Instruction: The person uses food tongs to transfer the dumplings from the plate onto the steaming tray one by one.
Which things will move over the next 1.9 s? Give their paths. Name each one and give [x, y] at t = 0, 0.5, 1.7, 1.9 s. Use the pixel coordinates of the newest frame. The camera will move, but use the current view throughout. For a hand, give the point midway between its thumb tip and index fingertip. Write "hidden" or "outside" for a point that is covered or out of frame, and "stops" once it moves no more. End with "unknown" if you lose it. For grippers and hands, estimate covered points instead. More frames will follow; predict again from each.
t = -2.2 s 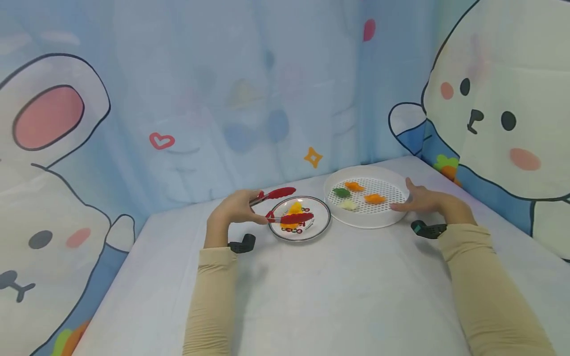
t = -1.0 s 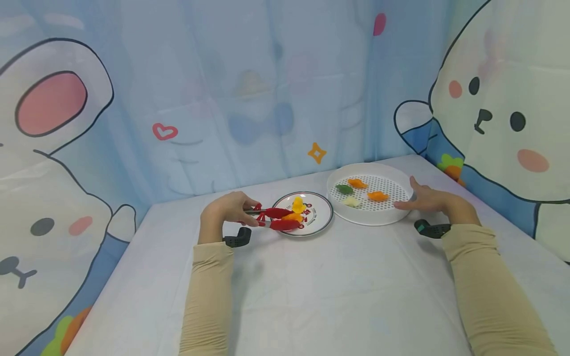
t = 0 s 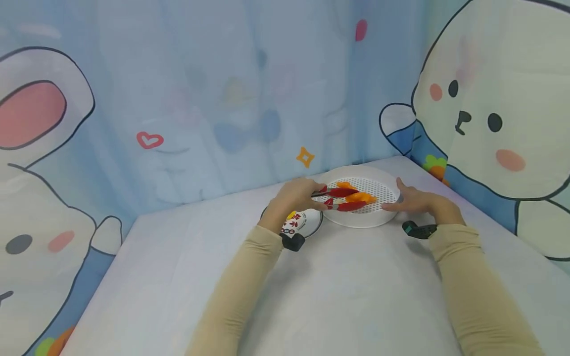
red-tipped food tongs: [333, 200] [344, 201] [338, 201] [331, 183]
left hand: [340, 198] [353, 200] [346, 206] [339, 186]

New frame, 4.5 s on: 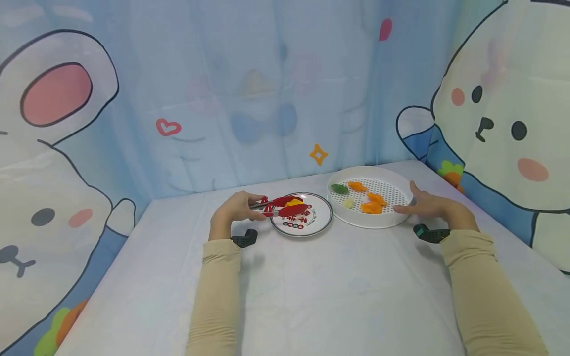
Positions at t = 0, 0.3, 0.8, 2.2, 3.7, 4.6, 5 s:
red-tipped food tongs: [272, 208] [271, 208] [274, 210] [284, 192] [302, 198] [274, 214] [275, 213]
yellow dumpling: [294, 203] [292, 205] [293, 208] [307, 186] [305, 217] [305, 215] [306, 212]
left hand: [283, 206] [282, 208] [285, 209] [297, 193] [312, 200] [284, 211] [285, 212]

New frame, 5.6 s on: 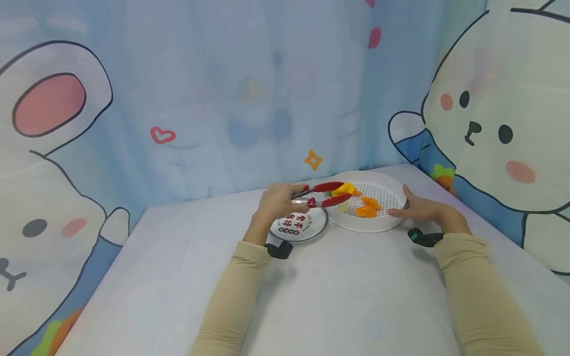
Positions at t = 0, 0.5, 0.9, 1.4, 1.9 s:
red-tipped food tongs: [313, 196] [333, 200] [339, 201] [303, 196] [290, 213]
yellow dumpling: [345, 190] [353, 199] [357, 201] stops
left hand: [322, 197] [342, 200] [347, 205] [312, 200] [298, 222]

